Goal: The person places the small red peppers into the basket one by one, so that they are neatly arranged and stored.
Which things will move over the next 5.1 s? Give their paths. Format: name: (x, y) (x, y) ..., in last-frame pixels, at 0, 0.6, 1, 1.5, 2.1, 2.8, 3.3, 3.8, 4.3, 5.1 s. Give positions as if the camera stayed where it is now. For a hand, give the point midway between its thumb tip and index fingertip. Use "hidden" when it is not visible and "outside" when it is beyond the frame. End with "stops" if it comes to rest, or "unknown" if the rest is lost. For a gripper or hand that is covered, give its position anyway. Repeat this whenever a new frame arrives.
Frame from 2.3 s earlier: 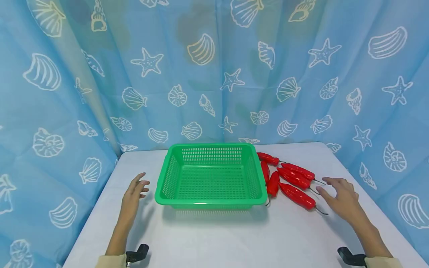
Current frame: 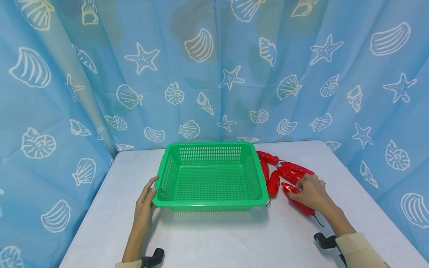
red pepper: (298, 200) (297, 196) (294, 191) (288, 182) (275, 177) (253, 169) (237, 168) (226, 165) (214, 166) (199, 168)
right hand: (294, 193) (296, 189) (294, 181) (288, 172) (275, 166) (255, 159) (242, 158) (230, 156) (217, 158) (203, 161)

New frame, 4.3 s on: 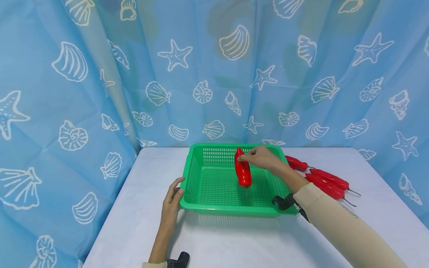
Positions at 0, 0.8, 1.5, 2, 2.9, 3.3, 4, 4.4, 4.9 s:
red pepper: (243, 169) (227, 170) (215, 174) (209, 178) (204, 183) stops
right hand: (245, 161) (230, 163) (221, 165) (216, 166) (210, 172) (213, 170) (232, 160) (254, 160) (279, 159)

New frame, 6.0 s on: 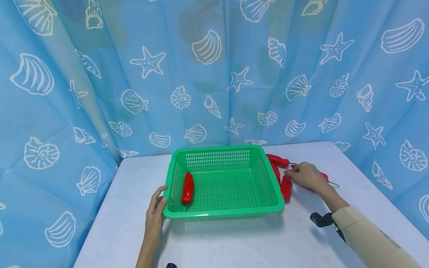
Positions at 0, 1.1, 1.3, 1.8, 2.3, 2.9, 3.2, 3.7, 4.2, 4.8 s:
red pepper: (286, 188) (288, 194) (289, 195) (294, 197) (294, 189) (294, 182) (289, 177) (276, 172) (261, 171) (245, 171)
right hand: (289, 176) (288, 182) (289, 184) (290, 185) (292, 178) (292, 166) (288, 163) (275, 159) (260, 158) (247, 160)

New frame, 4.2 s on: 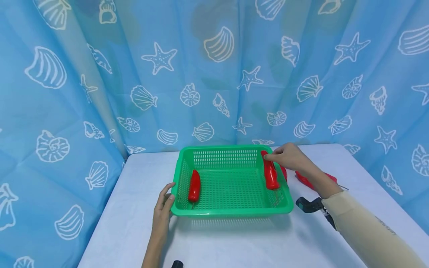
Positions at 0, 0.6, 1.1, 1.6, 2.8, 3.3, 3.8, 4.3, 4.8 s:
red pepper: (270, 172) (254, 171) (243, 172) (233, 173) (214, 181) (211, 182) (208, 184) stops
right hand: (269, 159) (256, 161) (244, 161) (236, 163) (219, 168) (215, 170) (212, 171) (210, 175) (217, 172)

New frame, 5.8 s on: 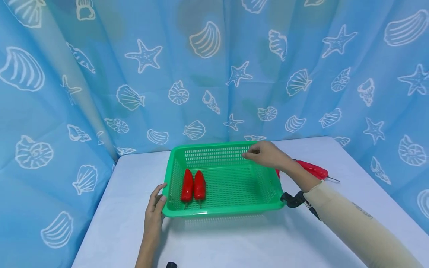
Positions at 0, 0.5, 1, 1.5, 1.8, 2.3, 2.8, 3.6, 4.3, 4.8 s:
red pepper: (304, 176) (304, 176) (304, 176) (304, 176) (305, 177) (305, 179) (306, 182) (304, 174) (292, 165) (274, 162)
right hand: (250, 158) (271, 154) (292, 162) (299, 169) (299, 170) (299, 174) (300, 175) (300, 165) (288, 155) (271, 152)

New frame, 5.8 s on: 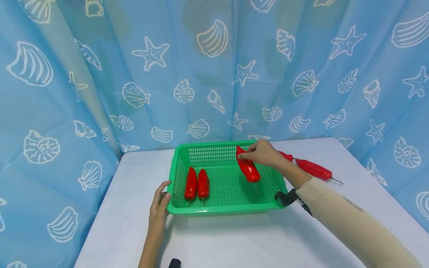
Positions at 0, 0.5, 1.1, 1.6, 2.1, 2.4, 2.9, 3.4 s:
red pepper: (247, 165) (237, 169) (229, 170) (224, 175) (220, 178) (219, 179) (218, 181) (215, 183)
right hand: (244, 157) (236, 162) (231, 161) (226, 166) (222, 168) stops

